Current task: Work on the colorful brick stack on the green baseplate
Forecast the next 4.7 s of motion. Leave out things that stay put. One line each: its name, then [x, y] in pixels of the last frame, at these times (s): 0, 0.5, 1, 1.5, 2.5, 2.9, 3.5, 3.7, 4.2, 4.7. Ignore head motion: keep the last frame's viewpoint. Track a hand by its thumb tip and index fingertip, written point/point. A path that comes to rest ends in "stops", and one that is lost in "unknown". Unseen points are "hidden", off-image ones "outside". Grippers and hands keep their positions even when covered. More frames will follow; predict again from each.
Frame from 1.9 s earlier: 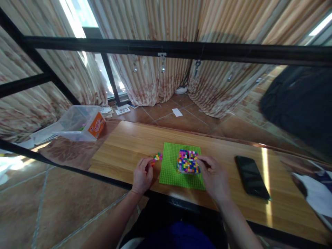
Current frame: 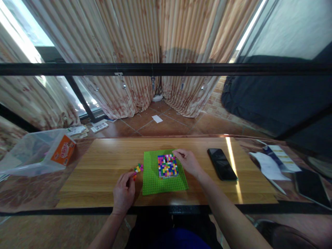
small orange brick: [134, 177] [135, 177] [135, 177] [132, 182] [150, 183] [161, 182] [176, 183] [184, 178] [194, 182] [174, 169]
second small orange brick: hidden hidden hidden hidden [148, 183] [160, 183] [174, 183] hidden hidden hidden
left hand: [133, 178]/[136, 175] [133, 177]/[136, 174] [134, 177]/[136, 175] [136, 180]/[137, 175] [148, 188]/[146, 177] [161, 186]/[156, 174] [175, 186]/[174, 179] [173, 188]/[172, 180] [165, 190]/[167, 183] [152, 182]/[155, 177]
right hand: [174, 153]/[172, 157] [172, 152]/[171, 158] [174, 152]/[170, 157] [177, 158]/[174, 158] [152, 184]/[145, 181] [164, 184]/[158, 185] [179, 185]/[173, 182] [186, 184]/[182, 180] [196, 186]/[192, 185] [176, 171]/[172, 169]

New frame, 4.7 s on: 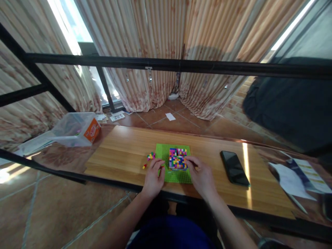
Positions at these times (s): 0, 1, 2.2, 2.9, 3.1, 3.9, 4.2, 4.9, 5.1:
second small orange brick: hidden hidden hidden [161, 166] [160, 166] [169, 160] [179, 152] hidden hidden
right hand: [187, 161]/[183, 160] [179, 151]/[176, 154] [177, 149]/[175, 150] [165, 168]/[161, 165] [161, 167]/[159, 166] [171, 162]/[167, 162] [181, 153]/[179, 152] [184, 149]/[183, 149] [182, 148]/[183, 146]

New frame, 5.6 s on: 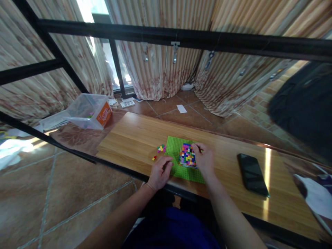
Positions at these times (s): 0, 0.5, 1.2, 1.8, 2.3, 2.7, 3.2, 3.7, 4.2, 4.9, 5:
small red brick: [155, 157] [154, 158] [172, 175] [186, 171] [199, 168] [201, 150] [194, 147] [197, 147] [193, 144] hidden hidden
small yellow brick: [154, 159] [153, 160] [174, 175] [182, 177] [176, 165] [162, 157] [163, 158] [163, 158] [163, 158] [163, 156] [165, 159]
left hand: [171, 164]/[174, 161] [154, 163]/[156, 156] [171, 177]/[173, 170] [179, 179]/[181, 172] [175, 167]/[178, 161] [162, 158]/[164, 154] [162, 159]/[165, 155] [162, 159]/[166, 155] [163, 159]/[166, 156] [162, 160]/[164, 155] [165, 161]/[165, 156]
right hand: [193, 145]/[191, 147] [200, 147]/[198, 144] [178, 178]/[173, 173] [185, 180]/[179, 175] [202, 170]/[196, 165] [204, 154]/[199, 150] [197, 148]/[193, 148] [200, 147]/[196, 146] [195, 143]/[192, 144] [200, 145]/[196, 144] [200, 151]/[195, 148]

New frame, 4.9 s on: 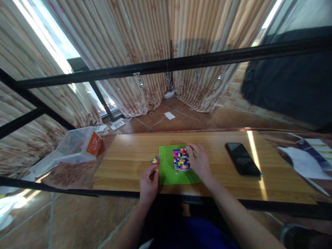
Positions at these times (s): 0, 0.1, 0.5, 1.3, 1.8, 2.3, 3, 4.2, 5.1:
small yellow brick: [158, 168] [160, 171] [177, 174] [190, 151] [186, 150] [186, 150] [185, 150] hidden hidden
small pink brick: hidden hidden hidden hidden hidden hidden [156, 162] [154, 165] [192, 161]
left hand: [158, 172]/[158, 167] [160, 173]/[160, 168] [178, 177]/[177, 171] [170, 177]/[170, 170] [170, 178]/[172, 172] [170, 178]/[172, 172] [170, 178]/[172, 172] [157, 169]/[157, 164] [176, 174]/[177, 171]
right hand: [187, 148]/[184, 147] [187, 153]/[184, 152] [180, 177]/[176, 174] [190, 151]/[188, 153] [186, 150]/[186, 151] [185, 151]/[186, 148] [184, 151]/[185, 149] [194, 169]/[192, 166] [194, 164]/[191, 163]

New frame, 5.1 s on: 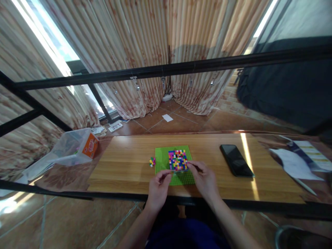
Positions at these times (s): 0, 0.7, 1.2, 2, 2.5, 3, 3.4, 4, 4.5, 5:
small pink brick: [187, 163] [183, 152] [183, 151] hidden hidden hidden hidden hidden hidden hidden
small yellow brick: hidden [151, 162] [151, 162] [151, 162] [152, 163] [156, 165] [161, 168] [171, 173] [182, 169] [190, 155]
small golden yellow brick: [151, 165] [151, 165] [151, 165] hidden hidden [151, 168] [152, 179] [152, 179] [152, 179] hidden
left hand: [171, 175]/[172, 173] [161, 179]/[165, 176] [161, 179]/[165, 177] [154, 167]/[152, 159] [154, 165]/[157, 161] [151, 160]/[151, 157] [149, 161]/[147, 158] [171, 170]/[171, 170] [178, 169]/[180, 172] [152, 179]/[153, 175]
right hand: [188, 165]/[186, 164] [183, 152]/[183, 153] [181, 152]/[182, 149] [188, 155]/[188, 152] [194, 162]/[193, 161] [194, 163]/[192, 163] [182, 169]/[179, 168] [172, 176]/[167, 169] [183, 173]/[182, 168] [189, 156]/[189, 153]

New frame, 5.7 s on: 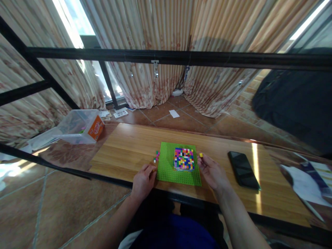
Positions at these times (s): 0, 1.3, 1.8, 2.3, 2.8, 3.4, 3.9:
small yellow brick: [201, 155] [192, 166] [196, 161] [194, 152] [191, 151] stops
left hand: [154, 172]/[157, 171] [191, 168]/[195, 163] [184, 165]/[188, 159] [150, 164]/[152, 159] [152, 164]/[155, 161] stops
right hand: [203, 156]/[201, 155] [193, 169]/[189, 169] [197, 160]/[194, 161] [193, 152]/[192, 154] [190, 152]/[193, 153] [190, 151]/[189, 150] [197, 151]/[197, 151]

